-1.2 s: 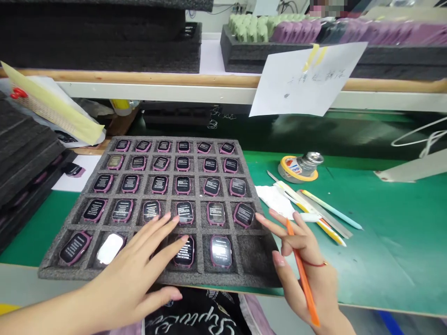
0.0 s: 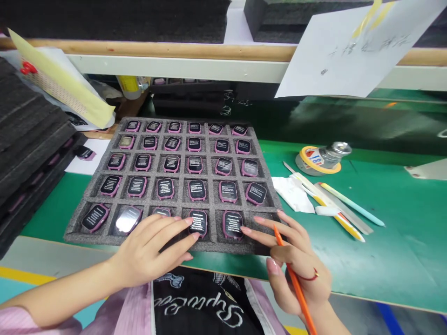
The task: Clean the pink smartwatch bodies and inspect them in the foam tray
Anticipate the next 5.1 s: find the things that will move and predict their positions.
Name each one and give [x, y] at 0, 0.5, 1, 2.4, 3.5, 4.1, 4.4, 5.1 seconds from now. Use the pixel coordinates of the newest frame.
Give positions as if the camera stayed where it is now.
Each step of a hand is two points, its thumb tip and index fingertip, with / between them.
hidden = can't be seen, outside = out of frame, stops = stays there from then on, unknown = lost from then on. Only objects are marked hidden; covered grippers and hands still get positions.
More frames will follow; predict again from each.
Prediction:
orange pointed stick: [294, 280] [292, 277] [256, 271] [186, 226] [164, 225] [151, 214] [158, 207] [151, 181]
left hand: [185, 245]/[194, 235] [186, 250]/[195, 228] [154, 253]/[164, 244] [109, 259]/[118, 240] [92, 240]/[85, 216] [100, 216]/[101, 189] [101, 214]/[96, 183] [112, 186]/[110, 164]
right hand: [265, 257]/[272, 271] [265, 250]/[267, 266] [234, 246]/[232, 260] [171, 221]/[172, 222] [148, 222]/[150, 222] [140, 213]/[136, 214] [145, 205]/[143, 206] [143, 181]/[142, 182]

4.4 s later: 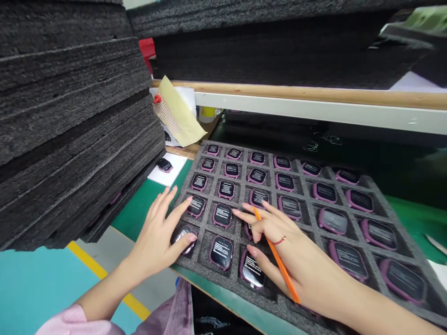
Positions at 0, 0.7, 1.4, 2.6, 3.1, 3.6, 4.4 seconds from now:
orange pointed stick: [277, 255] [257, 215] [318, 228] [302, 197] [310, 192] [295, 192] [297, 172]
left hand: [192, 232]/[191, 198] [202, 205]/[197, 180] [214, 206]/[209, 179] [254, 195]/[239, 165] [232, 182]/[219, 158] [218, 179]/[209, 156] [218, 164]/[208, 148]
right hand: [251, 242]/[253, 245] [242, 211]/[246, 213] [292, 216]/[302, 222] [285, 195]/[292, 197] [291, 188]/[296, 190] [276, 189]/[282, 190] [278, 171]/[285, 172]

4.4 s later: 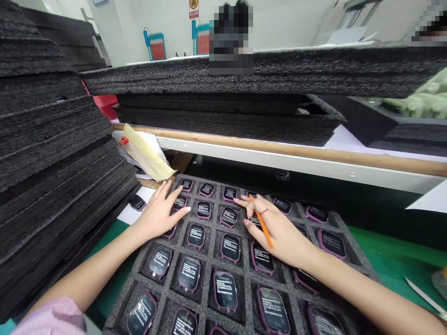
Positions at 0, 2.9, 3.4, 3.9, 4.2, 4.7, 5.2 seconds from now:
orange pointed stick: [261, 221] hidden [385, 209] [349, 199] [343, 198] [364, 198] [317, 192]
pink smartwatch body: [318, 213] [318, 213] [326, 208] [313, 205] [314, 205] [320, 211] [320, 211]
left hand: [188, 207]/[181, 187] [271, 245]/[267, 226] [331, 222]/[328, 209] [324, 218]/[321, 199] [319, 218]/[319, 194] [307, 216]/[292, 207] [293, 213]/[288, 201]
right hand: [245, 218]/[250, 221] outside [340, 192]/[331, 187] [323, 191]/[316, 188] [317, 192]/[312, 190] [324, 190]/[317, 186] [294, 185]/[288, 180]

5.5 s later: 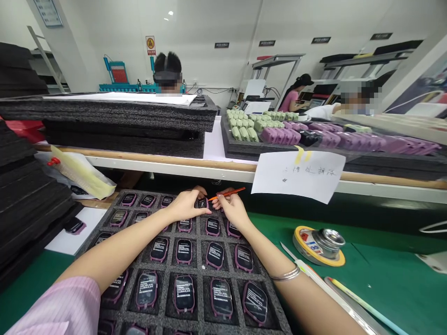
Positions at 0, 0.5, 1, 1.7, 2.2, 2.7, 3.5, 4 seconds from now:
orange pointed stick: [227, 195] [227, 194] [218, 191] [206, 193] [205, 194] [215, 194] [207, 210] [229, 200]
left hand: [210, 213]/[206, 196] [211, 213]/[207, 197] [195, 209]/[192, 205] [188, 212]/[185, 196] [188, 213]/[184, 197] [194, 230]/[192, 223] [187, 236]/[186, 213] [198, 232]/[198, 220]
right hand: [213, 192]/[212, 190] [213, 193]/[212, 189] [205, 190]/[204, 188] [192, 192]/[192, 189] [191, 193]/[191, 190] [201, 193]/[199, 191] [193, 209]/[190, 208] [213, 196]/[209, 197]

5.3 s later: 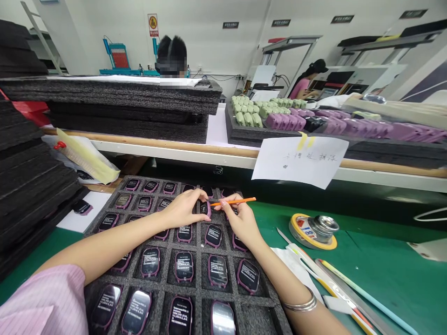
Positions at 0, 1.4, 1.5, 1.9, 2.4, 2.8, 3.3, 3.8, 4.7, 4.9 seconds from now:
orange pointed stick: [233, 202] [263, 199] [258, 198] [256, 198] [254, 198] [254, 198] [233, 200] [233, 203] [255, 214] [293, 251]
pink smartwatch body: [203, 207] hidden hidden hidden hidden hidden [203, 210] [204, 210] [213, 211] [215, 221]
left hand: [211, 220]/[208, 201] [235, 219]/[236, 210] [232, 217]/[232, 207] [233, 221]/[233, 203] [233, 222]/[231, 200] [226, 220]/[214, 213] [212, 222]/[212, 201] [212, 222]/[212, 203] [219, 224]/[220, 194] [226, 241]/[228, 203]
right hand: [219, 198]/[218, 203] [247, 190]/[242, 187] [244, 190]/[240, 188] [240, 192]/[237, 191] [236, 193]/[235, 190] [237, 193]/[235, 191] [218, 196]/[215, 197] [218, 200]/[218, 205] [230, 206]/[226, 209] [234, 228]/[239, 231]

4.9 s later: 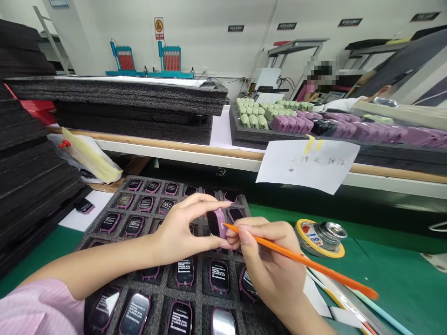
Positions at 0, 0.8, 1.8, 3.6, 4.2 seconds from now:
orange pointed stick: [300, 260] [325, 291] [209, 225] hidden [115, 251]
pink smartwatch body: [217, 224] [219, 241] [160, 272] [128, 254] [117, 237]
left hand: [229, 245]/[232, 206] [236, 268]/[244, 229] [172, 301]/[184, 259] [131, 273]/[144, 251] [128, 247]/[126, 228]
right hand: [237, 232]/[243, 236] [245, 249]/[254, 254] [182, 235]/[193, 259] [85, 179]/[89, 175] [102, 224]/[110, 231]

